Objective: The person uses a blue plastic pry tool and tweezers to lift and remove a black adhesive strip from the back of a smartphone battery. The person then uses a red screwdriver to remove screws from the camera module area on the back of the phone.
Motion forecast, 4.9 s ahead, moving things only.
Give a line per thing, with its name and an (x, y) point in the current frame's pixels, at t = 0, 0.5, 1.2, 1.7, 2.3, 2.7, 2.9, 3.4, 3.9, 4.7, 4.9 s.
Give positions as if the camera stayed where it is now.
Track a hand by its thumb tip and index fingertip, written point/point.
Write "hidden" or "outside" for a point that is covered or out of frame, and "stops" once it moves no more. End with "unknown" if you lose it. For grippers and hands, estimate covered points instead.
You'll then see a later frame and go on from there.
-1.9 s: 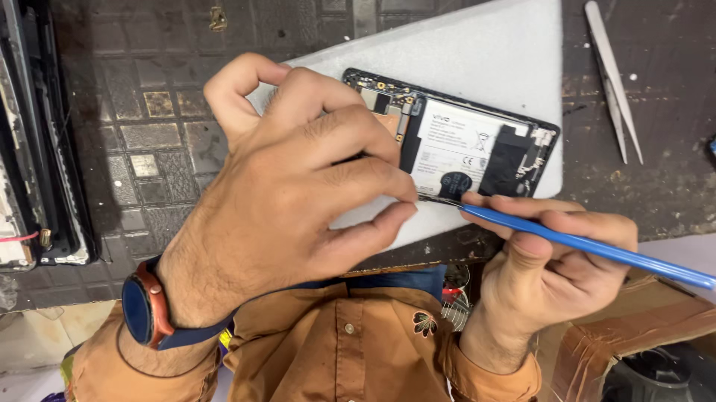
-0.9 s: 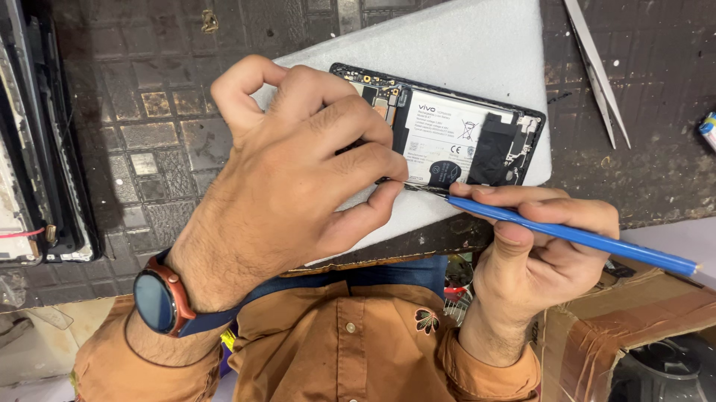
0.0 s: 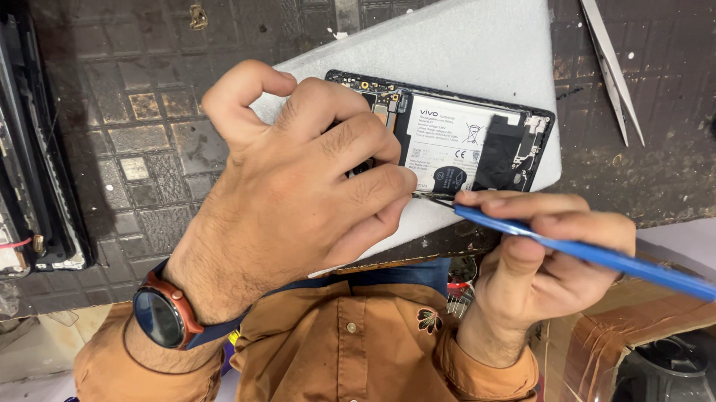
blue utility knife: (576, 248) (550, 282) (559, 277) (578, 264) (594, 253) (662, 193) (691, 166) (572, 270) (558, 266) stops
left hand: (399, 201)/(395, 196) (383, 185)/(388, 199) (375, 186)/(385, 202) (365, 192)/(376, 198) (362, 192)/(374, 199) (359, 191)/(378, 198) (361, 194)/(373, 199) (368, 195)/(387, 190) (369, 200)/(382, 195) (379, 196)/(375, 195) (380, 194)/(376, 194)
right hand: (522, 241)/(544, 221) (504, 263)/(544, 247) (520, 261)/(557, 245) (530, 248)/(570, 232) (564, 242)/(596, 213) unknown

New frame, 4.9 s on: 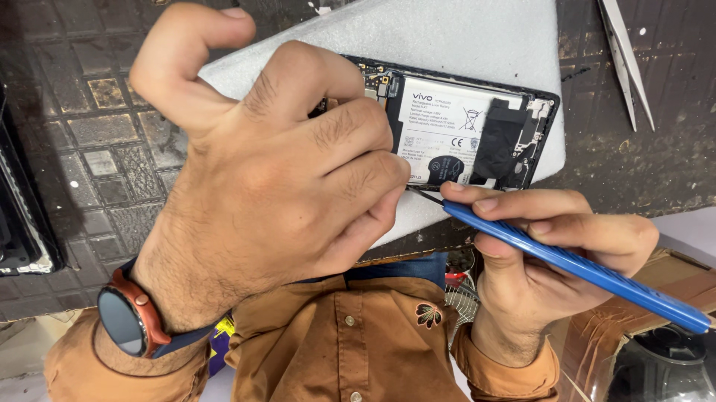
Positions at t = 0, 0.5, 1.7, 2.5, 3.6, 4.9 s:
blue utility knife: (560, 257) (570, 251) (536, 287) (541, 283) (700, 62) (700, 62)
metal tweezers: (622, 48) (622, 48) (622, 48) (622, 48) (622, 48) (551, 221)
left hand: (370, 182)/(367, 182) (367, 175)/(364, 173) (377, 200)/(383, 188) (354, 185)/(368, 190) (345, 176)/(361, 194) (348, 165)/(364, 180)
right hand: (490, 234)/(562, 223) (496, 232)/(563, 221) (475, 249)/(546, 245) (477, 246)/(551, 243) (669, 121)/(692, 107) (544, 218)/(524, 214)

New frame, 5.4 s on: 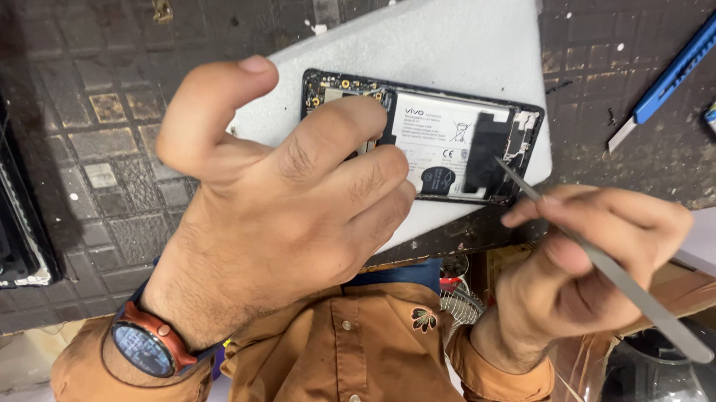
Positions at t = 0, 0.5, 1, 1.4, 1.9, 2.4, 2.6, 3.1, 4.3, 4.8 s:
metal tweezers: (593, 252) (588, 281) (531, 253) (530, 252) (529, 251) (529, 252) (529, 252) (520, 253) (519, 262) (517, 261)
left hand: (354, 184)/(369, 197) (363, 186)/(375, 199) (367, 193)/(379, 198) (366, 193)/(378, 199) (359, 201)/(372, 197) (363, 202)/(379, 190) (359, 206)/(383, 190) (358, 204)/(379, 191) (356, 209)/(379, 190) (368, 207)/(376, 196)
right hand: (569, 246)/(566, 203) (568, 264)/(581, 244) (490, 237)/(515, 226) (485, 235)/(508, 227) (482, 234)/(508, 222) (482, 235)/(508, 224) (483, 238)/(511, 225) (461, 227)/(509, 233) (451, 215)/(512, 237) (452, 217)/(509, 235)

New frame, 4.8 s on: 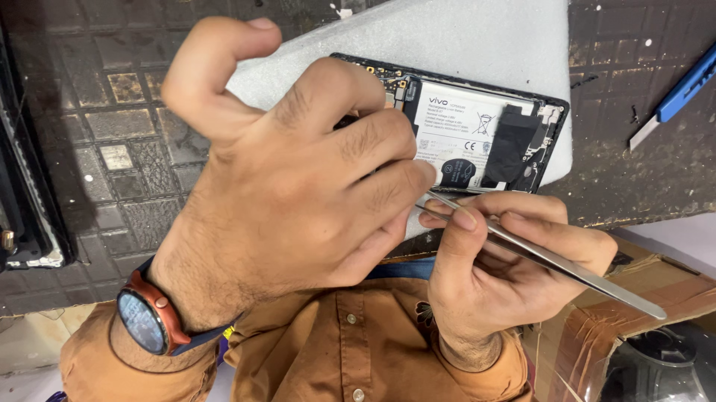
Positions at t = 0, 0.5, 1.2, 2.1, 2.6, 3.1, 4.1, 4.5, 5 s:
metal tweezers: (535, 251) (538, 256) (539, 256) (523, 271) (544, 251) (541, 257) (545, 252) (546, 256) (549, 251)
left hand: (388, 191)/(395, 180) (392, 188)/(393, 182) (396, 191)/(397, 181) (389, 186)/(391, 181) (387, 188)/(386, 187) stops
right hand: (470, 205)/(527, 224) (481, 213)/(529, 233) (476, 209)/(528, 233) (469, 214)/(529, 236) (471, 200)/(525, 225) (472, 205)/(528, 229) (481, 206)/(530, 227) (489, 207)/(532, 228) (489, 199)/(535, 218)

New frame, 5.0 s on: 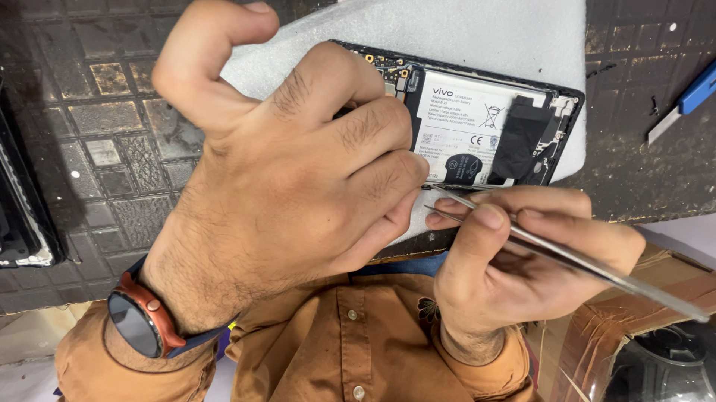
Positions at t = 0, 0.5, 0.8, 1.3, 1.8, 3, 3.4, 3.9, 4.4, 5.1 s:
metal tweezers: (559, 251) (572, 239) (608, 252) (576, 237) (569, 238) (549, 233) (547, 236) (557, 240) (558, 249) (559, 250)
left hand: (379, 184)/(385, 179) (375, 185)/(386, 174) (379, 181)/(393, 171) (377, 187)/(380, 183) (381, 184)/(380, 183) (404, 201)/(391, 206) (403, 193)/(390, 198) (375, 193)/(369, 197) (368, 194)/(365, 204) (369, 191)/(361, 200)
right hand: (496, 196)/(544, 217) (517, 213)/(555, 208) (573, 245)/(567, 240) (530, 206)/(558, 218) (521, 201)/(553, 219) (502, 203)/(526, 214) (502, 204)/(528, 215) (509, 208)/(535, 217) (512, 214)/(541, 216) (510, 215)/(542, 217)

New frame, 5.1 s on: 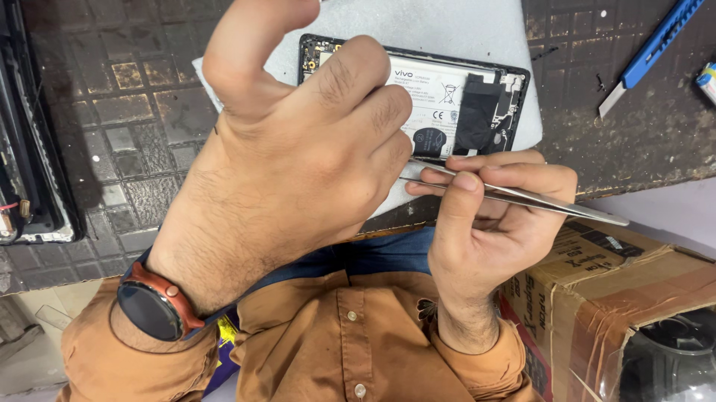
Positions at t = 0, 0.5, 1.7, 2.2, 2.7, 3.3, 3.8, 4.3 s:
left hand: (340, 149)/(336, 159) (337, 155)/(339, 170) (344, 151)/(336, 171) (346, 154)/(341, 168) (365, 161)/(358, 167) (395, 158)/(377, 161) (387, 162)/(370, 165) (380, 158)/(365, 161)
right hand: (468, 167)/(497, 168) (471, 165)/(499, 173) (471, 169)/(498, 179) (471, 174)/(497, 180) (473, 176)/(502, 186) (469, 174)/(499, 176) (468, 172)/(492, 179) (469, 174)/(493, 183)

